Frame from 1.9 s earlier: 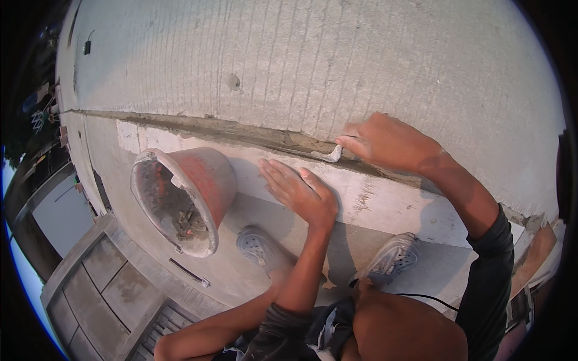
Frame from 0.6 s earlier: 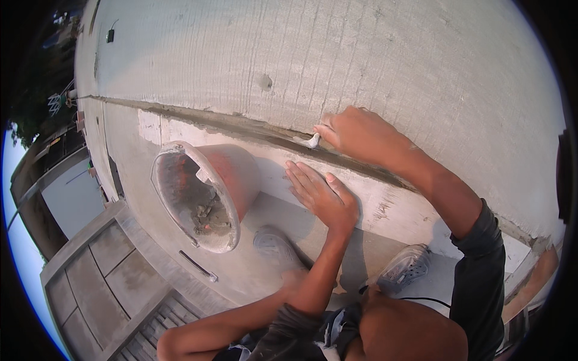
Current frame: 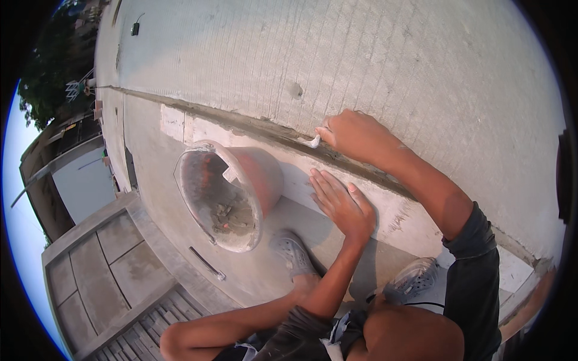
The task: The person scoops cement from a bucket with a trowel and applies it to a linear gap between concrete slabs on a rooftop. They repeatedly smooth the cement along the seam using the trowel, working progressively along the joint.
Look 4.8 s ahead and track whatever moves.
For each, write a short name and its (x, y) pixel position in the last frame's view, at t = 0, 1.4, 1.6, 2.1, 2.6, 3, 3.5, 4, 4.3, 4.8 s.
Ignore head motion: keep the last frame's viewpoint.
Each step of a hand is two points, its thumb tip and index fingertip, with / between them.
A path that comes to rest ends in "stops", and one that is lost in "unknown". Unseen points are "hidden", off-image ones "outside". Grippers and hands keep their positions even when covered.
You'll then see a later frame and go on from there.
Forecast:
metal trowel with wooden handle: (309, 143) (270, 133) (259, 130) (257, 132) (454, 205) (448, 214) (443, 218) (436, 204) (444, 209) (383, 274)
right hand: (322, 134)/(338, 138) (279, 124)/(294, 131) (272, 119)/(289, 124) (270, 121)/(284, 125) (473, 201)/(475, 201) (467, 214)/(470, 212) (469, 223)/(476, 220) (457, 224)/(452, 234) (451, 236)/(441, 240) (391, 321)/(400, 304)

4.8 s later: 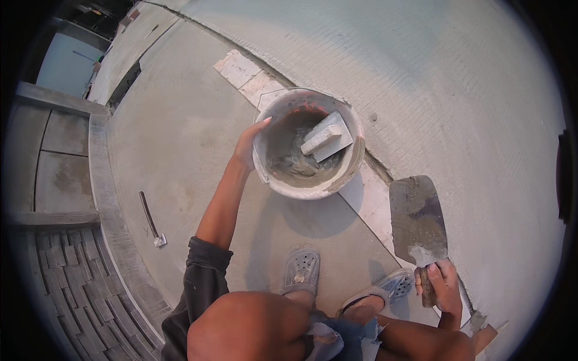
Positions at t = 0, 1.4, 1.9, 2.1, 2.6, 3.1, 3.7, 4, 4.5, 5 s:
metal trowel with wooden handle: (420, 233) (316, 183) (488, 279) (475, 264) (439, 245) (426, 248) (424, 242) (421, 242) (420, 237) (436, 242)
red cement bucket: (308, 143) (295, 162) (283, 163) stops
left hand: (266, 118)/(280, 121) (230, 179)/(257, 163) (185, 170)/(176, 151) (302, 190)/(317, 148) (392, 244)/(363, 202) (390, 250)/(364, 203) (390, 252)/(366, 204) (386, 252)/(365, 204) (394, 249)/(369, 203) (351, 267)/(346, 239)
right hand: (431, 263)/(420, 269) (324, 225)/(303, 235) (486, 296)/(473, 306) (479, 281)/(469, 294) (454, 248)/(450, 257) (440, 246)/(442, 255) (437, 247)/(444, 249) (437, 247)/(445, 247) (435, 250)/(442, 250) (447, 256)/(440, 263)

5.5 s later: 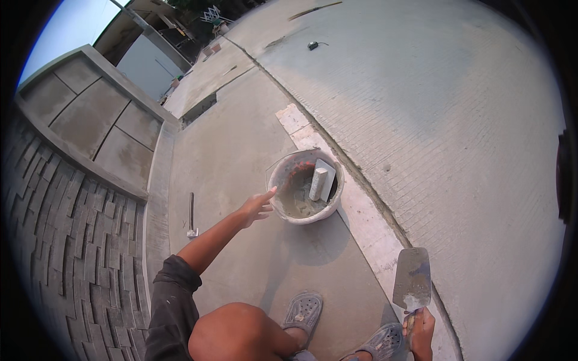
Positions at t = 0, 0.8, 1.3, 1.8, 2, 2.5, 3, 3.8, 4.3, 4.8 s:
metal trowel with wooden handle: (412, 287) (351, 271) (328, 267) (319, 272) (319, 272) (322, 272) (384, 292) (438, 316) (434, 315) (433, 309)
red cement bucket: (306, 187) (333, 250) (332, 253) (332, 257) (336, 264) (332, 264) (296, 231) (307, 234) stops
left hand: (274, 190)/(273, 198) (304, 240)/(308, 240) (283, 249)/(292, 252) (275, 261)/(294, 263) (283, 271)/(294, 273) (284, 276)/(292, 270) (253, 216)/(274, 217) (389, 298)/(390, 255) (399, 301)/(383, 252) (401, 301)/(385, 252)
right hand: (422, 305)/(409, 315) (372, 292)/(375, 301) (347, 280)/(352, 286) (334, 291)/(339, 297) (329, 290)/(332, 297) (328, 288)/(318, 305) (392, 302)/(379, 314) (455, 317)/(455, 325) (450, 317)/(453, 323) (451, 309)/(455, 316)

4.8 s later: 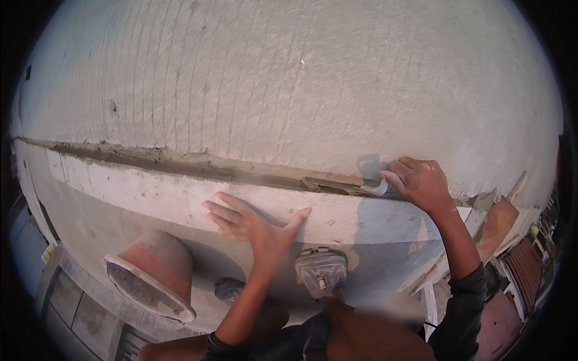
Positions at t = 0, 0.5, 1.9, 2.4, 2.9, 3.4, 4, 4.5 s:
metal trowel with wooden handle: (354, 189) (347, 192) (285, 184) (271, 185) (368, 197) (329, 188) (434, 185) (272, 230)
left hand: (301, 213)/(217, 197) (303, 214)/(217, 199) (309, 214)/(222, 199) (309, 214)/(222, 200) (307, 213)/(221, 200) (303, 211)/(218, 197) (309, 200)/(225, 183) (163, 307)/(166, 317)
right hand: (382, 176)/(396, 172) (382, 178)/(395, 178) (316, 175)/(328, 165) (308, 183)/(325, 169) (396, 192)/(409, 181) (365, 178)/(379, 172) (458, 182)/(461, 182) (309, 251)/(310, 246)

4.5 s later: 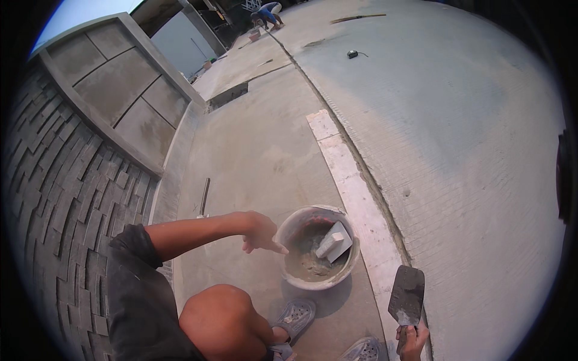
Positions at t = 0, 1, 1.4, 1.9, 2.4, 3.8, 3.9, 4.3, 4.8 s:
metal trowel with wooden handle: (407, 301) (336, 284) (319, 284) (316, 273) (304, 265) outside outside (420, 360) (417, 351)
red cement bucket: (316, 247) (333, 269) (326, 261) (332, 267) (325, 262) (321, 249) stops
left hand: (287, 254)/(256, 253) (290, 262)/(312, 256) (288, 253)/(309, 245) (266, 252)/(291, 246) (266, 269)/(270, 251) (380, 324)/(397, 291) (386, 329)/(391, 288) (387, 339)/(385, 292) (387, 339)/(386, 292)
right hand: (409, 321)/(403, 323) (339, 303)/(350, 305) (334, 302)/(344, 304) (320, 296)/(329, 300) (309, 291)/(315, 297) outside outside outside (427, 359)/outside

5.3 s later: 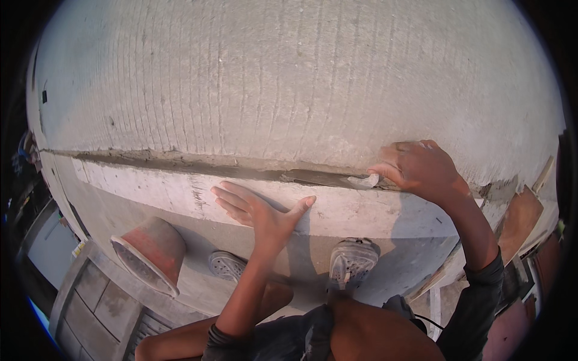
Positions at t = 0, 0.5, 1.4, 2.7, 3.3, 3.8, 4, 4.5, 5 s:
metal trowel with wooden handle: (343, 180) (368, 186) (325, 178) (279, 184) (223, 169) (346, 185) (405, 192) (350, 183) (342, 206)
right hand: (373, 176)/(389, 164) (395, 179)/(411, 172) (350, 166)/(370, 163) (317, 173)/(335, 161) (239, 155)/(262, 149) (381, 173)/(398, 171) (437, 180)/(448, 183) (386, 186)/(400, 180) (391, 235)/(399, 225)

